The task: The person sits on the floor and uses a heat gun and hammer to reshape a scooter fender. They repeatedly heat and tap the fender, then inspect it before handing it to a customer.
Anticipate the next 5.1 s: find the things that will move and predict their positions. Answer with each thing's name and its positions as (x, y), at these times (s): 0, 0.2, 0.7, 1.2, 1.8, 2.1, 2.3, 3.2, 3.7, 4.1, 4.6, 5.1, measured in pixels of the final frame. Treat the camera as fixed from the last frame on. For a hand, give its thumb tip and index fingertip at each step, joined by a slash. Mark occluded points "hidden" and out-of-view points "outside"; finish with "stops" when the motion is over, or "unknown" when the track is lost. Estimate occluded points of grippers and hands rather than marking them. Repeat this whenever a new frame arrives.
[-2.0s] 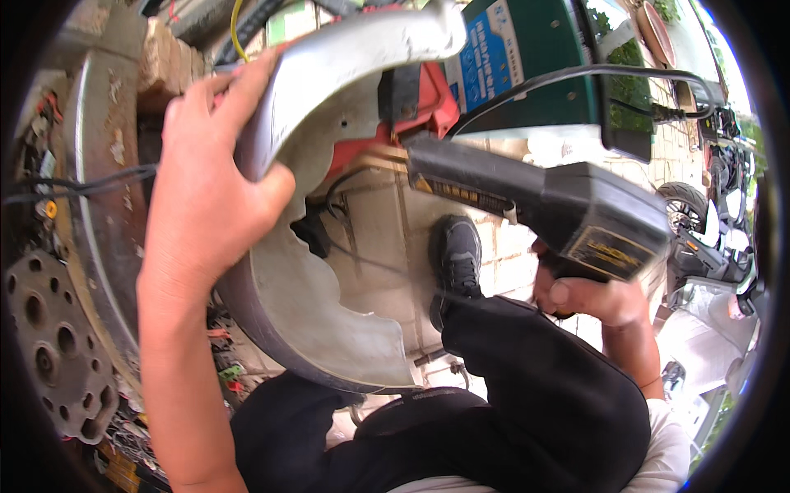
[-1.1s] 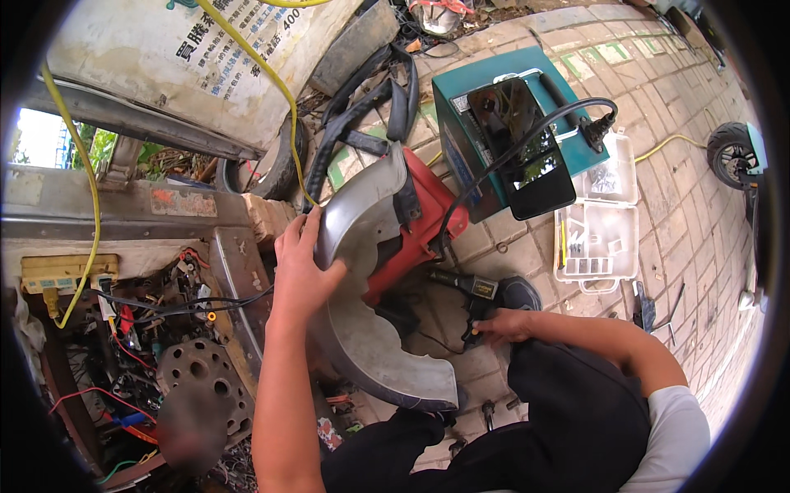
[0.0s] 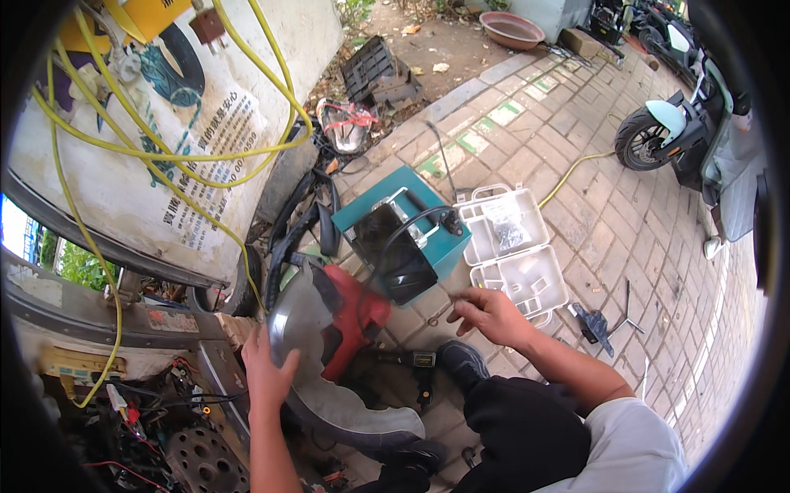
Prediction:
black smartphone: (393, 253) (391, 252) (487, 322) (422, 415) outside outside outside outside (324, 484) (427, 251) (416, 232) (416, 232)
left hand: (293, 359)/(263, 329) (278, 431)/(270, 417) (331, 454)/(346, 436) (186, 481)/(245, 448) (202, 473)/(241, 425) outside/(276, 457) outside/(275, 459) outside/(279, 461) (235, 439)/(303, 409) (269, 384)/(296, 356) (321, 423)/(331, 393) (205, 455)/(219, 430)
right hand: (453, 311)/(455, 311) (430, 275)/(430, 272) (500, 327)/(492, 328) outside outside outside outside outside (392, 465)/(379, 448) (448, 253)/(445, 261) (457, 242)/(453, 251) (531, 402)/(535, 397)

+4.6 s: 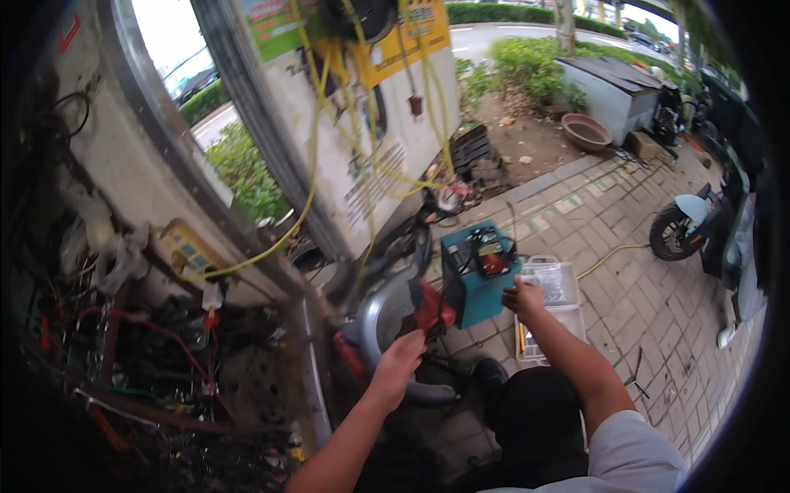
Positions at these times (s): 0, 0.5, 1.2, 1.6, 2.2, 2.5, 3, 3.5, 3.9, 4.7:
metal hammer: (594, 398) (594, 398) (583, 406) (625, 397) (561, 447) (561, 447) (561, 447) (561, 447) hidden hidden
left hand: (406, 342)/(412, 335) (294, 351)/(310, 343) (250, 387)/(260, 385) (261, 380)/(272, 379) (277, 392)/(280, 389) (296, 378)/(302, 377) (302, 438)/(297, 431) (270, 477)/(258, 469) (276, 485)/(278, 478) (255, 467)/(250, 468)
right hand: (512, 276)/(508, 285) (537, 438)/(542, 436) (562, 414)/(566, 418) (609, 412)/(615, 414) (511, 426)/(510, 423) (551, 345)/(564, 337) (557, 418)/(561, 417) (599, 404)/(604, 408) (550, 400)/(545, 400) (618, 319)/(612, 324)

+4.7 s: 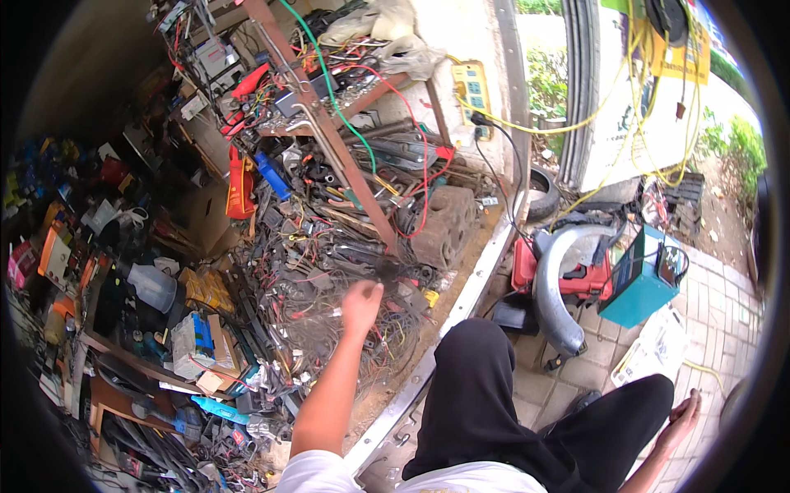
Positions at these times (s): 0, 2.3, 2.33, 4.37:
long combination wrench: (689, 404) hidden hidden (688, 312)
left hand: (379, 285)/(371, 284) (337, 257)/(334, 259) (337, 259)/(334, 260) (552, 252)/(555, 239)
right hand: (697, 394)/(691, 395) (654, 340)/(655, 340) (653, 338)/(653, 339) (680, 312)/(668, 314)

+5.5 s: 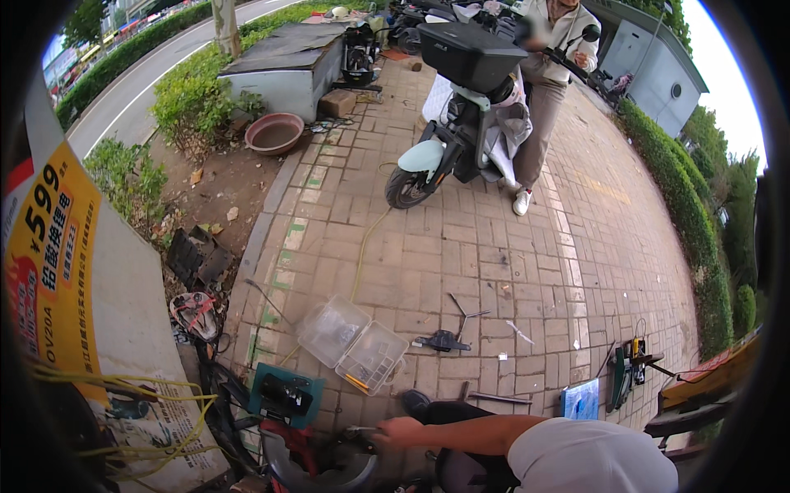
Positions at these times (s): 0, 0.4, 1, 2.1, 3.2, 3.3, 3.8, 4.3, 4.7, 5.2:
long combination wrench: (368, 429) (522, 337) (550, 367) (575, 86) stops
shiny open-end wrench: hidden hidden hidden (543, 85) (528, 79) (528, 80) (542, 70) (553, 76) (569, 75) (575, 77)
left hand: (401, 492)/(405, 488) (406, 386)/(399, 384) (455, 200)/(450, 209) (546, 84)/(546, 90) (530, 76)/(531, 84) (531, 78)/(532, 86) (545, 68)/(547, 76) (552, 73)/(556, 78) (569, 73)/(574, 79) (564, 77)/(571, 81)
right hand: (374, 438)/(382, 431) (522, 340)/(522, 354) (551, 383)/(550, 399) (576, 86)/(580, 92) (568, 82)/(568, 87) (567, 83)/(566, 87) (569, 83)/(572, 88) (573, 84)/(571, 88) (574, 76)/(574, 80) (579, 78)/(579, 80)

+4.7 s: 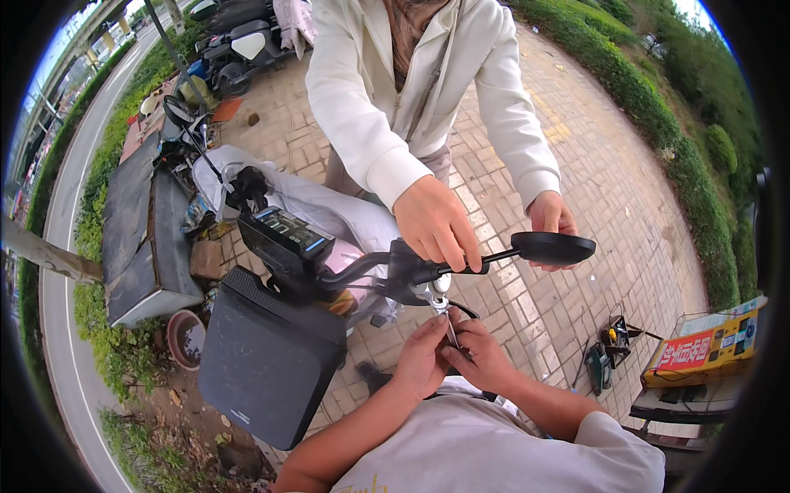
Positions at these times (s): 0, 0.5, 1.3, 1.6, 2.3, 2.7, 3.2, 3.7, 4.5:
long combination wrench: (452, 330) (452, 321) (450, 321) (448, 321) (447, 319) (445, 319) (437, 316) (440, 318) (433, 314)
shiny open-end wrench: (441, 316) (456, 291) (448, 264) (445, 254) (431, 246) (428, 241) (478, 295) (476, 246) (455, 284)
black scooter rear-view mirror: (553, 248) (553, 248) (553, 248) (553, 248) (553, 248) (553, 248) (553, 248) (543, 252) (495, 342)
right hand: (449, 348)/(451, 343) (465, 299)/(467, 289) (459, 271)/(455, 263) (452, 260)/(446, 252) (434, 248)/(426, 241) (439, 240)/(439, 230) (485, 298)/(480, 305) (488, 270)/(474, 274) (471, 292)/(451, 288)

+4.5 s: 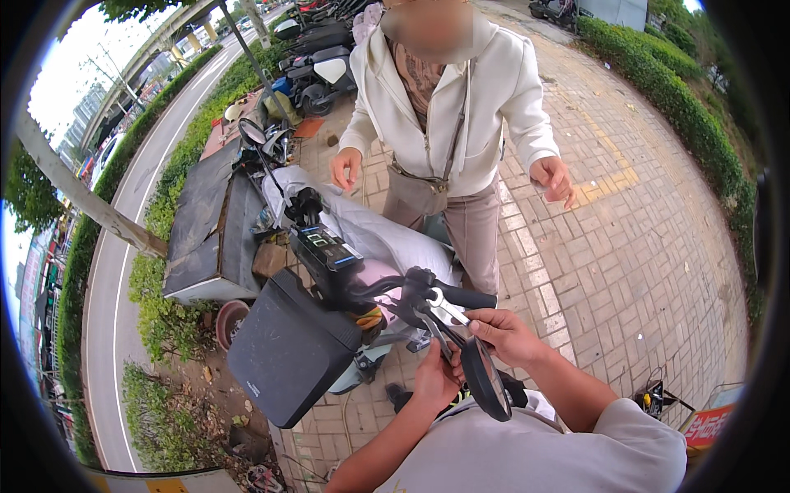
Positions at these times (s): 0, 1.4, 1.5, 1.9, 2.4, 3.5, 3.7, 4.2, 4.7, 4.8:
long combination wrench: (439, 341) (440, 340) (440, 340) (439, 340) (438, 340) (441, 344) (445, 348) (455, 341) (467, 331) (466, 333)
shiny open-end wrench: (459, 316) (464, 277) (465, 277) (464, 276) (463, 276) (467, 271) (475, 275) (483, 253) (485, 246) (489, 246)
black scooter rear-view mirror: (485, 378) (525, 314) (526, 314) (524, 314) (523, 315) (529, 295) (538, 292) (549, 284) (551, 263) (550, 262)
left hand: (433, 339)/(455, 346) (432, 340)/(455, 349) (432, 340)/(455, 349) (431, 340)/(454, 349) (431, 339)/(453, 349) (431, 340)/(453, 350) (434, 340)/(457, 351) (444, 332)/(465, 341) (452, 324)/(476, 331) (451, 325)/(475, 333)
right hand: (472, 326)/(456, 320) (452, 311)/(453, 303) (452, 311)/(452, 303) (450, 311)/(451, 303) (449, 311)/(451, 303) (451, 304)/(455, 291) (466, 306)/(472, 288) (483, 261)/(487, 260) stops

